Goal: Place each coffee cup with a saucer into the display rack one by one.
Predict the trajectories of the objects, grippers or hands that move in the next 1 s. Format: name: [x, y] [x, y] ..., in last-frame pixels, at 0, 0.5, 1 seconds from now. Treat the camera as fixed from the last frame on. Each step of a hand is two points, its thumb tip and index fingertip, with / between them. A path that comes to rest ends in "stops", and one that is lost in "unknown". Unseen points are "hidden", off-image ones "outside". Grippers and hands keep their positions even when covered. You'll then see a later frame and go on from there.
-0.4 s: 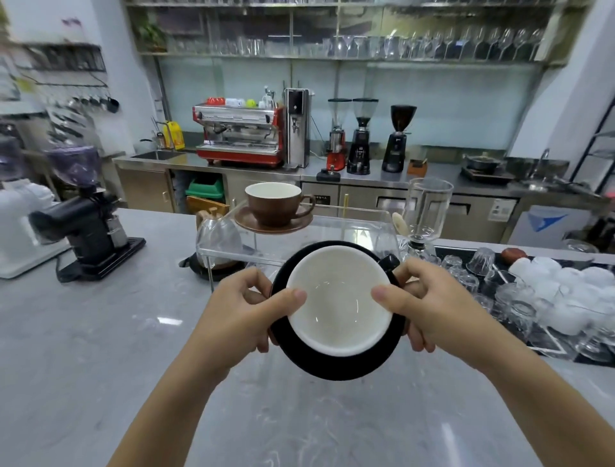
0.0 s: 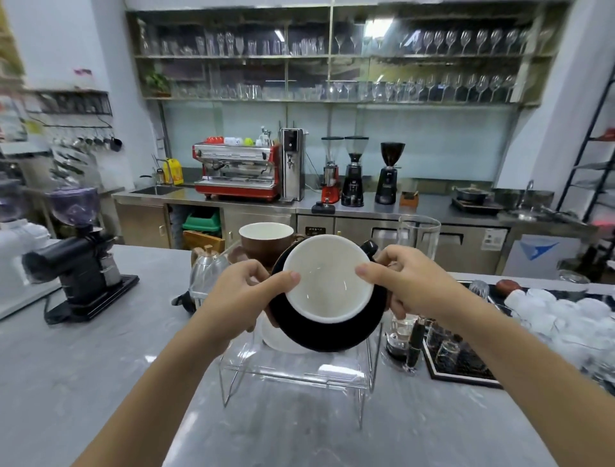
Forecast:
black coffee cup with white interior: [329, 279] [335, 254] [343, 257]
black saucer: [328, 299] [334, 273] [340, 279]
left hand: [298, 274]/[274, 289] [311, 248]/[291, 268] [321, 247]/[306, 278]
right hand: [354, 265]/[369, 274] [355, 235]/[375, 258] [361, 241]/[386, 261]

